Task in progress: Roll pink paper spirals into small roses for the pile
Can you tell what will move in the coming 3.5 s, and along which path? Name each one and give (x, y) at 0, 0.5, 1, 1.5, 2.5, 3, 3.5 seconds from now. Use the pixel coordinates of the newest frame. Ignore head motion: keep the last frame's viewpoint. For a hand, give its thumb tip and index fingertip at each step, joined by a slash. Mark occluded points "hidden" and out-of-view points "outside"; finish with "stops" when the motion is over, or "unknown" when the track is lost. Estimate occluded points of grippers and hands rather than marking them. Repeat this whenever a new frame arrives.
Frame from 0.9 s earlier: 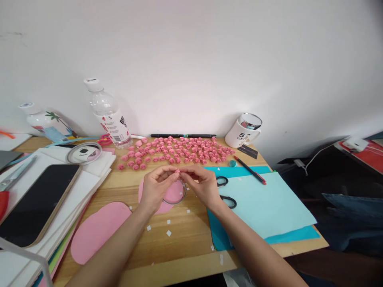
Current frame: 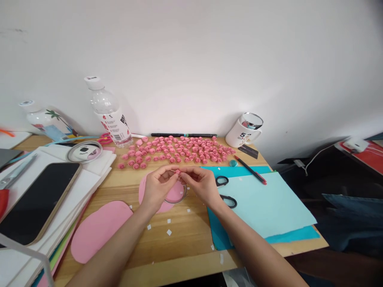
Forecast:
small pink paper rose: (178, 171) (178, 172) (177, 171) (177, 172) (178, 171) (177, 173) (168, 173)
left hand: (181, 175)/(179, 168) (179, 176)/(179, 171) (180, 174)/(178, 167) (178, 174)/(177, 169) (180, 174)/(179, 168) (176, 171)/(177, 171) (170, 168)/(170, 171)
right hand: (181, 174)/(178, 172) (180, 175)/(178, 172) (180, 176)/(179, 172) (179, 176)/(180, 174) (180, 175)/(180, 173) (180, 174)/(179, 172) (173, 178)/(168, 177)

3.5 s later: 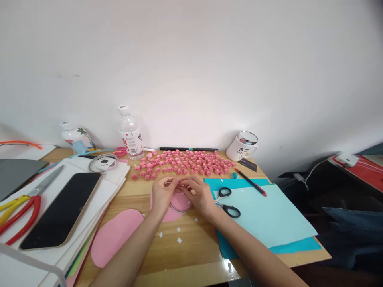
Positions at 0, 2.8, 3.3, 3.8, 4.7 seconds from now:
small pink paper rose: (179, 182) (161, 177) hidden hidden hidden
round metal-rimmed lid: (180, 201) (180, 201) (180, 201) (180, 201) (199, 191)
left hand: (181, 177)/(181, 181) (166, 172)/(170, 175) (186, 187)/(188, 188) (167, 183)/(174, 184) (166, 193)/(169, 187)

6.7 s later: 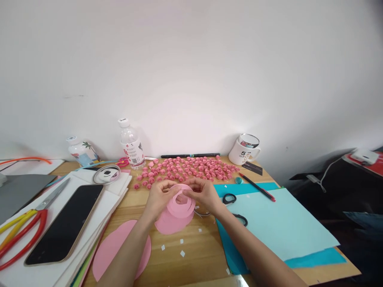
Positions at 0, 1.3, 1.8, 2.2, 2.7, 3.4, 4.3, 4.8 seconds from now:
pink paper spiral: (181, 201) (176, 195) (179, 194) (176, 194) (177, 194) (177, 195) (187, 198) (184, 199)
black-handled scissors: (231, 209) (233, 215) (215, 223) (201, 210) (200, 208) (203, 209) (238, 207) (238, 207)
left hand: (182, 186)/(181, 187) (178, 180)/(172, 193) (182, 182)/(178, 195) (181, 181)/(181, 192) (182, 182)/(181, 192) (183, 183)/(181, 193) (185, 183)/(191, 191) (182, 187)/(186, 188)
right hand: (184, 192)/(184, 185) (253, 219)/(233, 211) (209, 235)/(205, 215) (192, 218)/(199, 210) (191, 216)/(199, 210) (194, 217)/(201, 213) (198, 192)/(194, 178) (184, 201)/(183, 197)

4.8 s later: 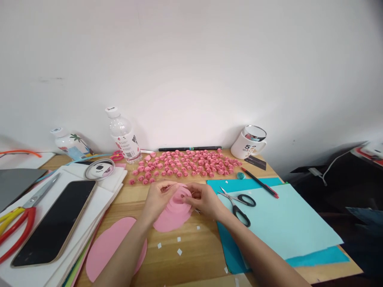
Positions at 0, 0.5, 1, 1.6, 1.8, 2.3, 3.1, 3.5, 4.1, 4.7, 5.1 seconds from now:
left hand: (179, 185)/(184, 185) (184, 189)/(185, 190) (185, 189)/(183, 191) (186, 188)/(185, 190) (185, 188)/(184, 190) (186, 189)/(185, 191) stops
right hand: (181, 200)/(180, 194) (185, 191)/(186, 194) (187, 195)/(183, 191) (188, 192)/(184, 192) (188, 193)/(185, 192) (188, 193)/(187, 192) (190, 191)/(189, 185) stops

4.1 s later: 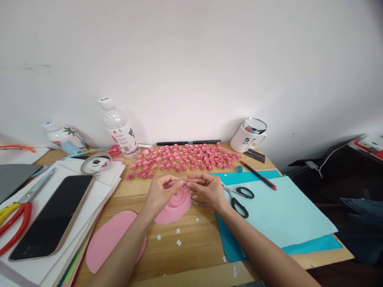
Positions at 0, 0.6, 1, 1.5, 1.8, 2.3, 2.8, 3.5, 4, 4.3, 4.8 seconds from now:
pink paper spiral: (178, 197) (178, 197) (179, 196) (178, 196) (179, 198) (180, 200) (182, 204) (182, 205) (180, 202) (181, 202) (183, 201)
left hand: (184, 182)/(184, 185) (185, 182)/(185, 187) (185, 181)/(185, 186) (186, 182)/(186, 187) (186, 183)/(188, 190) (186, 187)/(190, 193) (192, 193)/(185, 211) (193, 191)/(185, 205) (187, 184)/(185, 194) (190, 189)/(191, 197) (188, 193)/(198, 194)
right hand: (188, 184)/(188, 178) (187, 185)/(189, 176) (188, 183)/(188, 176) (188, 184)/(189, 175) (188, 186)/(192, 176) (186, 192)/(191, 181) (183, 210)/(186, 187) (183, 204)/(190, 190) (187, 186)/(184, 182) (187, 186)/(185, 182) (187, 188)/(186, 187)

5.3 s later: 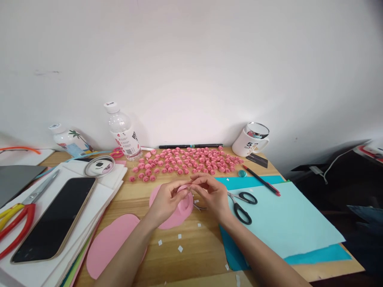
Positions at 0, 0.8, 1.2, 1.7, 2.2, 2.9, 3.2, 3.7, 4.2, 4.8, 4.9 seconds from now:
left hand: (190, 190)/(194, 187) (188, 185)/(191, 191) (187, 183)/(190, 186) (187, 184)/(190, 180) (187, 184)/(192, 185) (187, 183)/(191, 182) (187, 183)/(191, 183) (188, 183)/(192, 184) (187, 183)/(192, 183) (187, 184)/(189, 193) (186, 183)/(189, 193)
right hand: (192, 186)/(193, 186) (193, 186)/(199, 186) (197, 181)/(199, 183) (194, 183)/(194, 182) (196, 181)/(196, 179) (194, 183)/(193, 180) stops

